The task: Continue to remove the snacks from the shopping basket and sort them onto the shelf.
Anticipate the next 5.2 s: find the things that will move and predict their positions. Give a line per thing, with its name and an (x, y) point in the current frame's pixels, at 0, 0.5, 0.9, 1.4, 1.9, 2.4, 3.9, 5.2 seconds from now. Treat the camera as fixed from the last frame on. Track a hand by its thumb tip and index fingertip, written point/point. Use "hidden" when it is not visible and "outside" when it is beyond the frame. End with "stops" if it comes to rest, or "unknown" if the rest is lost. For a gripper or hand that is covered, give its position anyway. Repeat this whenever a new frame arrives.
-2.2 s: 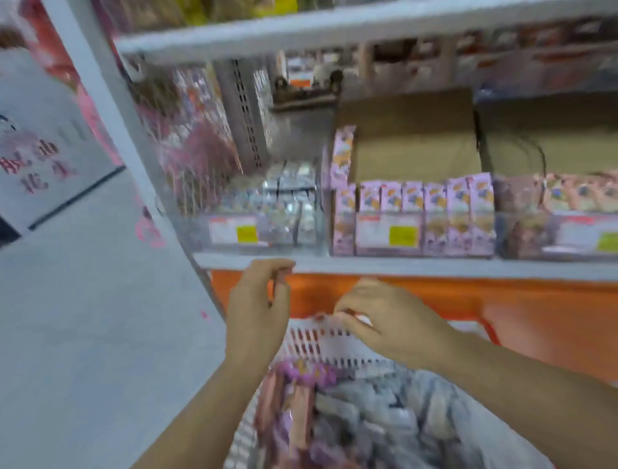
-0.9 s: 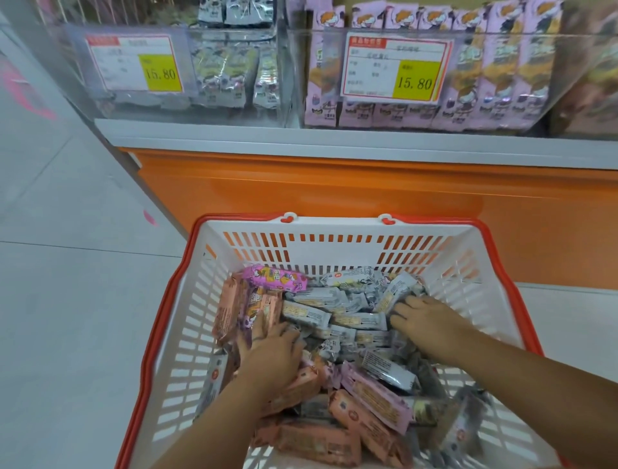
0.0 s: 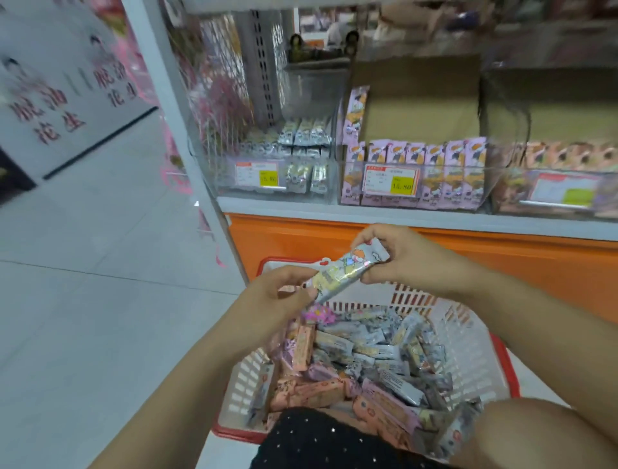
silver-yellow snack packet: (346, 270) (293, 174) (265, 85) (273, 109) (278, 125) (275, 134) stops
silver-yellow snack packet: hidden hidden hidden hidden hidden hidden (274, 355) (258, 116)
left hand: (318, 287)/(325, 273) (299, 199)/(279, 192) (262, 101)/(253, 102) unknown
right hand: (356, 277)/(347, 253) (293, 173)/(300, 162) (324, 115)/(319, 118) (326, 106)/(317, 123) (325, 105)/(313, 116) (328, 249)/(317, 249) (281, 348)/(270, 331) (253, 109)/(265, 106)

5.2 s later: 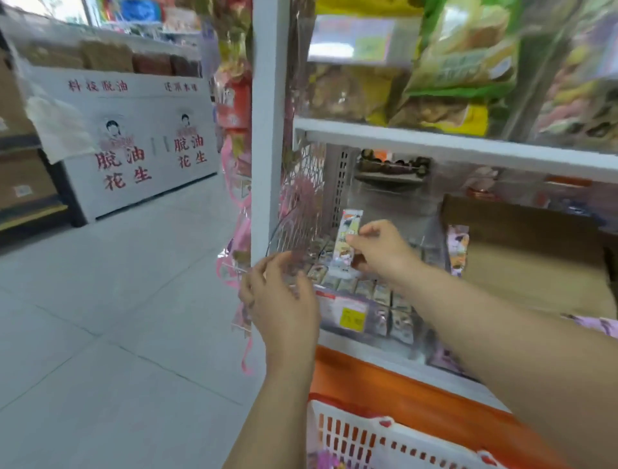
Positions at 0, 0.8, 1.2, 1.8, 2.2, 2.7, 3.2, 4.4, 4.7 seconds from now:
silver-yellow snack packet: (347, 238) (329, 249) (325, 254) (331, 247) (335, 243) stops
silver-yellow snack packet: hidden hidden hidden hidden hidden hidden hidden (423, 402) (393, 352)
left hand: (295, 270)/(293, 251) (298, 271)/(288, 255) (299, 268)/(289, 255) (299, 297)/(289, 268) (304, 443)/(303, 413) (294, 459)/(303, 419) (294, 458)/(303, 420) (404, 362)/(347, 333) (371, 312)/(339, 313)
right hand: (344, 231)/(360, 231) (325, 254)/(334, 231) (324, 253)/(322, 236) (324, 265)/(320, 256) (345, 465)/(334, 460) outside outside (459, 401)/(427, 398) (427, 399)/(426, 332)

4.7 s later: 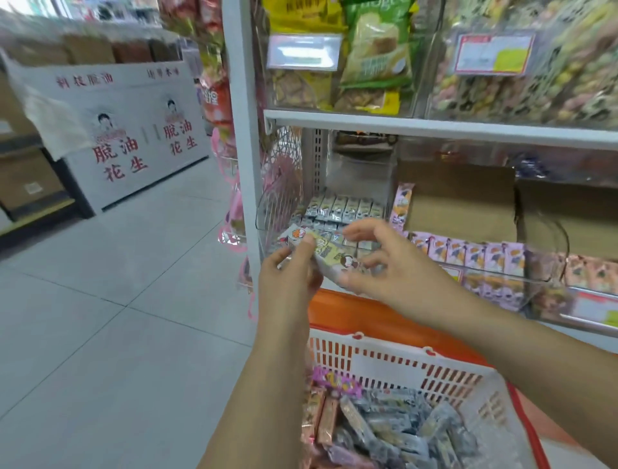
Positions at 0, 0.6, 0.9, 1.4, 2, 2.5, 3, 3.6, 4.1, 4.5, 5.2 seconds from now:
silver-yellow snack packet: (325, 254) (304, 192) (299, 206) (300, 206) (301, 207) (301, 207) (301, 207) (301, 207) (301, 207) (301, 207) hidden
silver-yellow snack packet: (355, 422) (355, 422) (355, 422) (355, 422) (355, 422) (355, 422) (354, 413) (374, 350) (359, 282) (325, 280) (306, 194)
left hand: (315, 236)/(302, 244) (292, 243)/(280, 216) (301, 243)/(289, 217) (304, 243)/(288, 216) (309, 275)/(300, 255) (346, 328)/(344, 307) (334, 331)/(333, 312) (363, 347)/(364, 319) (343, 274)/(333, 253) (300, 248)/(308, 261) (275, 223)/(266, 211)
right hand: (335, 268)/(336, 237) (308, 196)/(310, 191) (294, 211)/(295, 200) (310, 215)/(299, 201) (319, 245)/(312, 244) (407, 409)/(400, 400) (365, 434)/(353, 432) (382, 345)/(382, 339) (372, 259)/(373, 276) (332, 310)/(308, 281) (304, 205)/(300, 187)

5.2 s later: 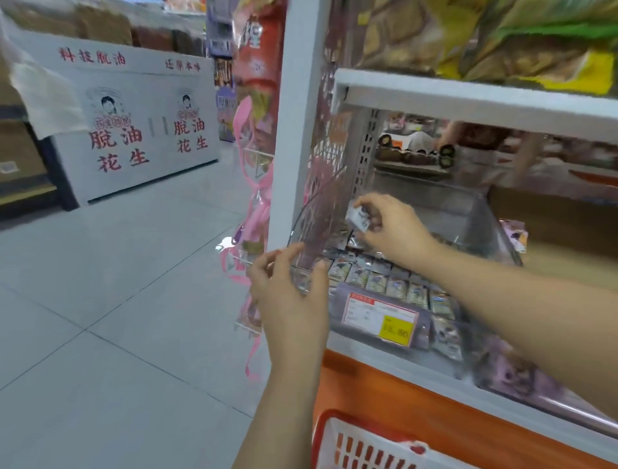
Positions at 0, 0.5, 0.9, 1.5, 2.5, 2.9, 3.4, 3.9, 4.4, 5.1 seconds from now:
silver-yellow snack packet: (359, 218) (340, 219) (335, 220) (332, 221) (348, 204) (332, 232) stops
left hand: (321, 260)/(307, 239) (325, 262)/(316, 249) (326, 261)/(316, 247) (323, 260)/(315, 248) (326, 264)/(316, 251) (326, 265)/(316, 253) (322, 262)/(314, 249) (324, 261)/(317, 255) (321, 263)/(315, 255) outside
right hand: (357, 233)/(353, 206) (325, 239)/(341, 202) (327, 241)/(335, 210) (342, 236)/(334, 207) (337, 206)/(348, 205) (318, 241)/(333, 219) (320, 234)/(336, 228) (348, 251)/(335, 218) (341, 250)/(334, 228) outside

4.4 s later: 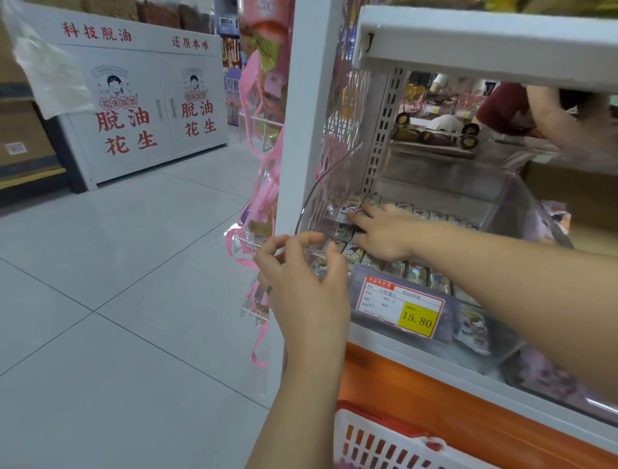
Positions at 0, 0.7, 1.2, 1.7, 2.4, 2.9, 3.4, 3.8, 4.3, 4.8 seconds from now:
silver-yellow snack packet: hidden hidden outside outside outside outside (427, 237) (332, 245) stops
left hand: (334, 244)/(328, 236) outside outside outside outside (597, 404)/(530, 388) (387, 330)/(395, 295) (300, 341)/(308, 317) (350, 353)/(356, 323) outside/(419, 428)
right hand: (354, 233)/(347, 210) outside outside outside outside outside (424, 267)/(409, 234) (334, 254)/(326, 237) (377, 245)/(349, 233) outside

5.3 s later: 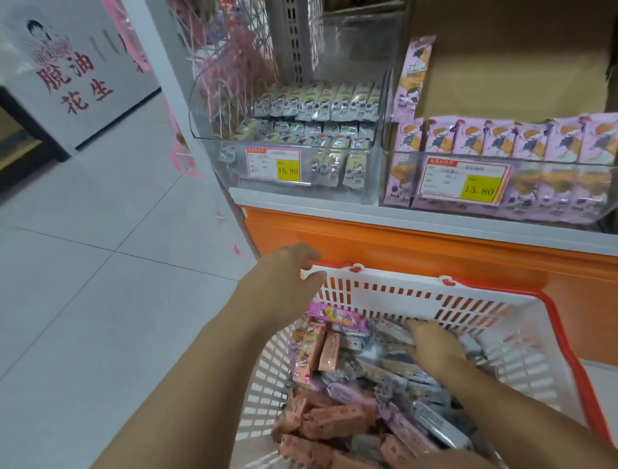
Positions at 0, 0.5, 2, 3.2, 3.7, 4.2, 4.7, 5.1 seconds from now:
silver-yellow snack packet: (396, 332) (351, 253) (244, 122) hidden hidden hidden (247, 128) (247, 128)
silver-yellow snack packet: hidden hidden hidden (395, 345) (386, 316) (376, 209) (271, 130) (280, 126)
left hand: (324, 265)/(322, 246) (345, 242)/(343, 234) (226, 123)/(244, 139) (269, 337)/(281, 321) (317, 315)/(320, 290) (342, 166)/(312, 163) (248, 123)/(261, 120) (244, 168)/(226, 141)
right hand: (412, 340)/(404, 320) (349, 261)/(369, 267) (265, 132)/(257, 129) (413, 348)/(405, 328) (403, 293)/(407, 316) (411, 211)/(373, 244) (273, 149)/(285, 115) (281, 132)/(288, 133)

